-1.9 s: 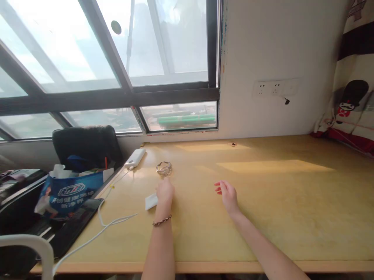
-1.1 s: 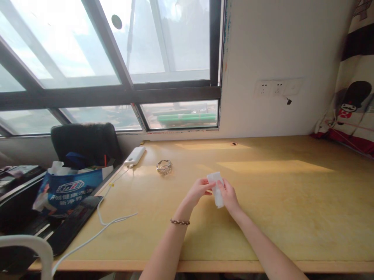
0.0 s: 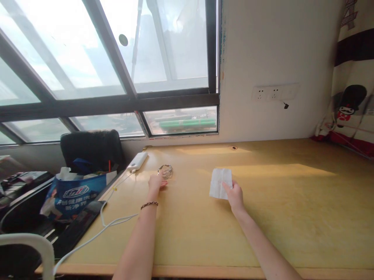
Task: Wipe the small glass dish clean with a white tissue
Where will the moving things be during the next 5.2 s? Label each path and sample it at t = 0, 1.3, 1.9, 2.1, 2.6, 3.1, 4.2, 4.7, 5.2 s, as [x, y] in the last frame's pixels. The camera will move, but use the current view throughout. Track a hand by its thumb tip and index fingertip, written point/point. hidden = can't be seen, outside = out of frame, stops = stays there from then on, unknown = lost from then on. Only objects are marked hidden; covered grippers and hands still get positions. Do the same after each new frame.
small glass dish: [165, 172] [216, 185] [217, 185] [220, 186] [217, 188] [219, 187] [215, 189] [217, 188] [212, 192]
white tissue: [221, 184] hidden [218, 196] [223, 199] [220, 201] [221, 198] [218, 204] [222, 203] [217, 207]
left hand: [164, 170]/[163, 175] [217, 187]/[210, 187] [219, 190]/[212, 188] [223, 196]/[217, 181] [216, 187]/[216, 179] [219, 191]/[219, 179] [218, 191]/[217, 181] [223, 197]/[219, 180] [215, 189]/[217, 194]

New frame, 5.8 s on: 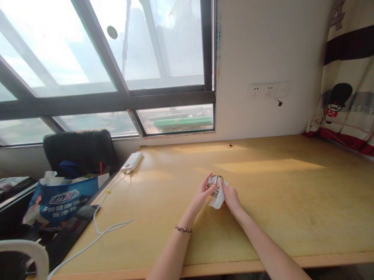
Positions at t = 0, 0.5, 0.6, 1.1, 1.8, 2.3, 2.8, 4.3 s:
small glass dish: [214, 185] [211, 191] [212, 192] [217, 185] [214, 192] [218, 186] [214, 183] [219, 189]
white tissue: [219, 196] [217, 202] [216, 205] [220, 197] [219, 202] [221, 197] [220, 201] [223, 201]
left hand: [215, 186]/[214, 174] [208, 180]/[213, 188] [209, 181]/[213, 190] [218, 188]/[216, 176] [209, 181]/[214, 196] [217, 187]/[217, 178] [219, 190]/[211, 172] [216, 185]/[219, 180]
right hand: [221, 181]/[220, 196] [216, 186]/[217, 196] [214, 189]/[215, 194] [222, 182]/[221, 196] [217, 186]/[218, 194] [222, 181]/[222, 192] [217, 185]/[215, 190] [220, 184]/[220, 185]

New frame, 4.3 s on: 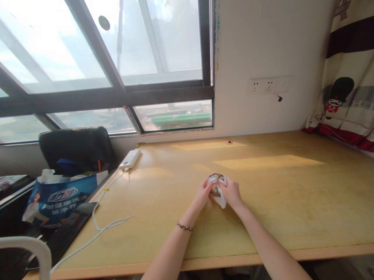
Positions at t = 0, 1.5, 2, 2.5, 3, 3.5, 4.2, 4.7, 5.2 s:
right hand: [219, 181]/[218, 181] [218, 182]/[220, 176] [220, 180]/[220, 178] [219, 182]/[222, 176] [222, 179]/[226, 173] [221, 179]/[224, 175] stops

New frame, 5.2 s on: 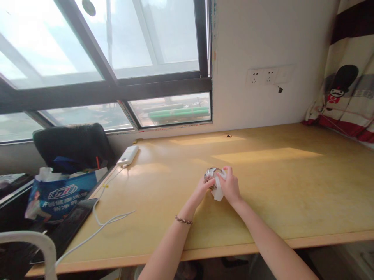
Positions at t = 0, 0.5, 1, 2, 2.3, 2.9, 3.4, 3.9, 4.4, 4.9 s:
white tissue: [219, 188] [220, 187] [220, 188] [231, 170] [217, 184] [228, 174] [220, 180] [230, 177] [212, 175] [222, 169]
left hand: [215, 179]/[219, 175] [213, 176]/[218, 176] [215, 178]/[216, 175] [217, 180]/[213, 169] [220, 182]/[217, 172] [218, 180]/[213, 169] [220, 185]/[217, 171] [219, 183]/[216, 170] [217, 182]/[215, 172] [216, 183]/[212, 171]
right hand: [219, 173]/[222, 169] [218, 174]/[223, 167] [219, 174]/[224, 166] [231, 163]/[229, 163] [215, 177]/[211, 172] [231, 166]/[231, 162] [218, 171]/[220, 168] [231, 167]/[233, 168] [212, 183]/[206, 178] [224, 166]/[218, 166]

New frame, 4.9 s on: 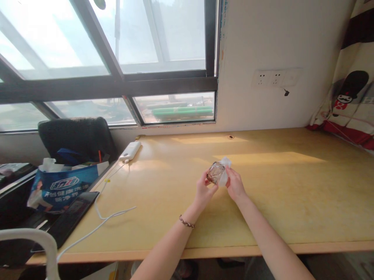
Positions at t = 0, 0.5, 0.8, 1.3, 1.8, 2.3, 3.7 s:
small glass dish: [216, 173] [216, 174] [216, 172] [206, 170] [211, 172] [215, 175] [221, 189]
white tissue: [224, 170] [226, 169] [226, 169] [225, 172] [211, 176] [219, 173] [220, 175]
left hand: [218, 183]/[214, 171] [221, 181]/[215, 171] [218, 178]/[216, 171] [210, 173]/[205, 172] [217, 179]/[214, 177] [221, 184]/[217, 173] [216, 177]/[221, 177]
right hand: [226, 167]/[221, 166] [227, 168]/[223, 166] [228, 167]/[223, 165] [227, 171]/[227, 167] [215, 179]/[216, 183] [218, 174]/[216, 170] [220, 174]/[221, 183]

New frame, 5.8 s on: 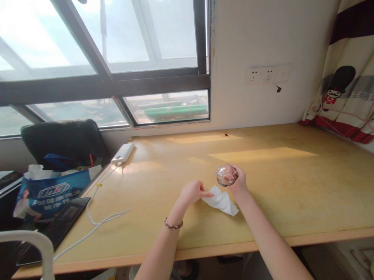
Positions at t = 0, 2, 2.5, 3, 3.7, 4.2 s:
small glass dish: [227, 175] [220, 183] [218, 185] [221, 180] [212, 179] [212, 175]
white tissue: [221, 201] [208, 180] [211, 183] [215, 177] [203, 178] [202, 178]
left hand: [211, 195]/[203, 194] [204, 172]/[210, 174] [211, 177]/[214, 180] [213, 181]/[216, 178] [207, 174]/[211, 175] [206, 173]/[210, 173]
right hand: [232, 164]/[235, 174] [219, 170]/[217, 173] [218, 172]/[217, 175] [222, 170]/[219, 175] [218, 168]/[213, 172] [219, 168]/[214, 168]

